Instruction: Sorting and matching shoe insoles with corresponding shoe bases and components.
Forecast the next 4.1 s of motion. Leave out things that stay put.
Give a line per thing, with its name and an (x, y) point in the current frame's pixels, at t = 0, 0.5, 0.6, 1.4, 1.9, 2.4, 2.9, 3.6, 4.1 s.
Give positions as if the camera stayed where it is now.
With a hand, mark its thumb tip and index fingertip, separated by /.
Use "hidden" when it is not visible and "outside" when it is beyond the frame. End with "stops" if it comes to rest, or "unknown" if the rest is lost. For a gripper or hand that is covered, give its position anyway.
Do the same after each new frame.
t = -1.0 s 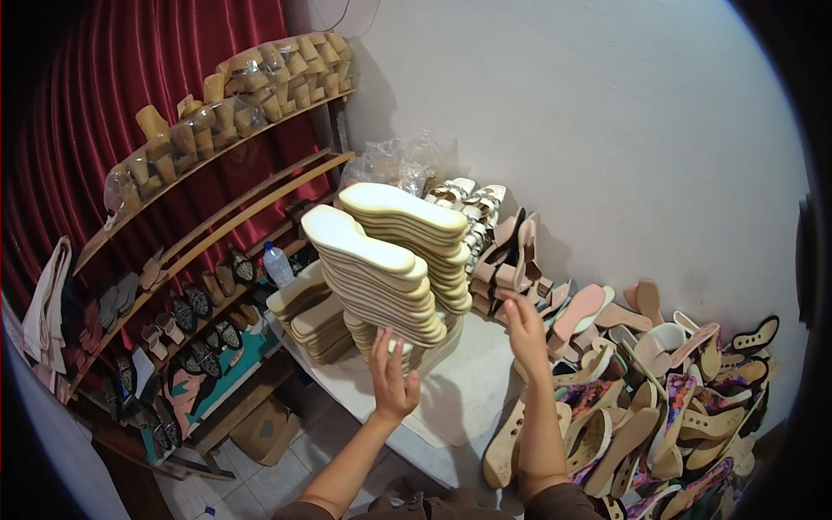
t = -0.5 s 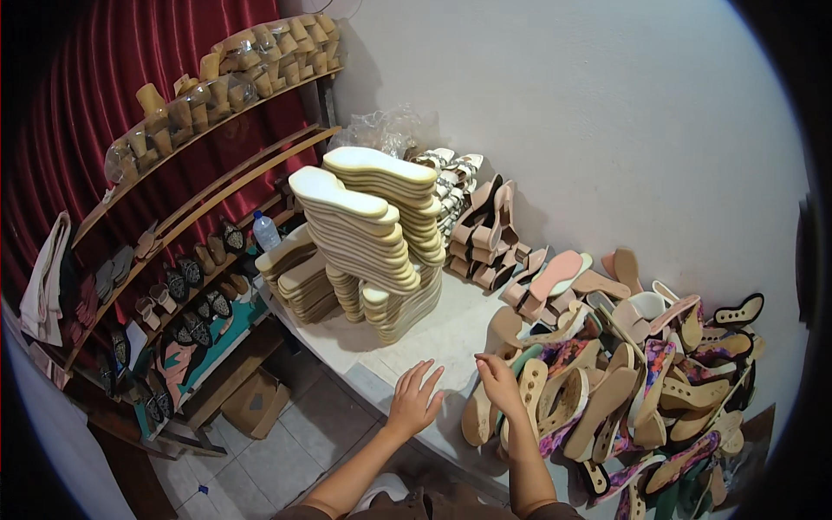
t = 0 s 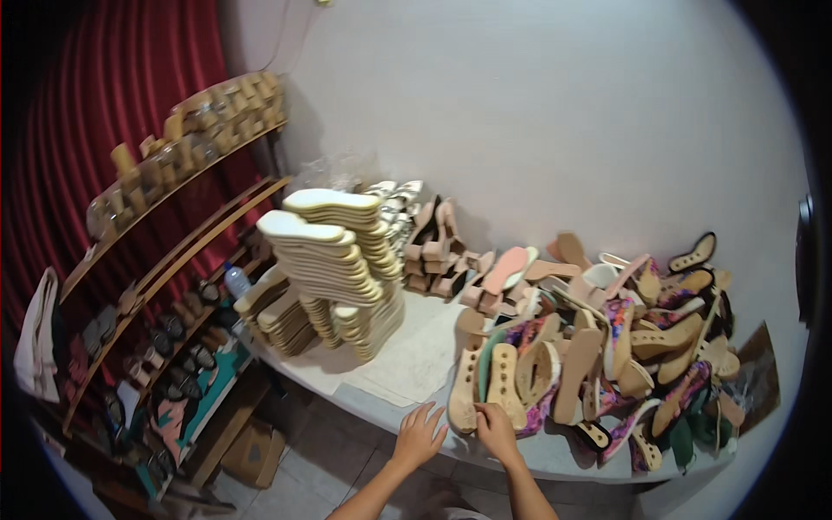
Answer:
yellow foam insole: (719, 430) (719, 430) (719, 430) (719, 430) (734, 399) (740, 371) (747, 362) (738, 366) (733, 385)
white insole with tan back: (731, 411) (731, 411) (731, 411) (731, 411) (731, 411) (731, 411) (731, 411) (752, 373) (736, 382)
left hand: (447, 427)/(443, 407) (574, 460)/(583, 441) (604, 463)/(613, 446) (700, 422)/(708, 411) (709, 415)/(708, 410) (714, 407)/(708, 403) (738, 370)/(737, 367) (728, 349)/(729, 351) (723, 380)/(722, 385)
right hand: (479, 412)/(477, 405) (586, 459)/(586, 449) (612, 462)/(613, 454) (699, 426)/(704, 413) (741, 381)/(738, 380) (753, 365)/(749, 361) (743, 394)/(744, 386) (745, 400)/(745, 390) (729, 425)/(729, 409)

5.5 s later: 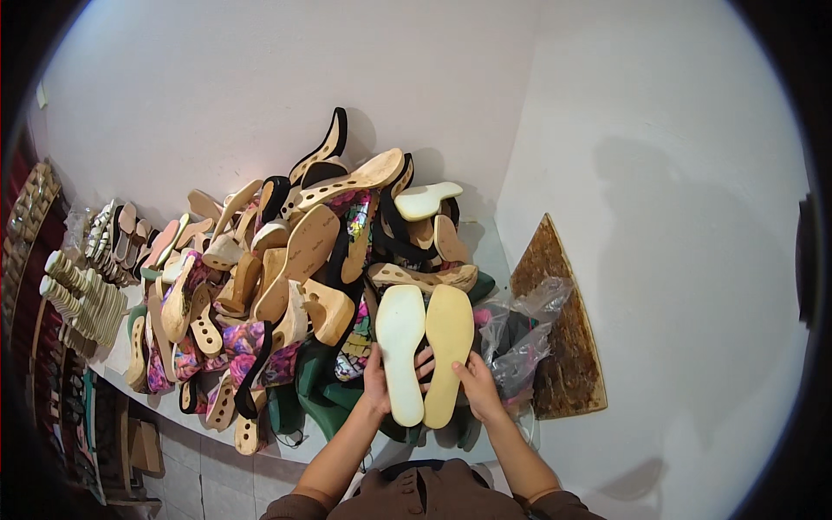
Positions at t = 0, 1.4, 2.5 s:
white foam insole: hidden (488, 225) (435, 338)
left hand: (377, 349)/(423, 340) (393, 330)/(424, 321) (385, 325)/(419, 315)
right hand: (455, 363)/(455, 349) (504, 210)/(509, 208) (426, 243)/(432, 216)

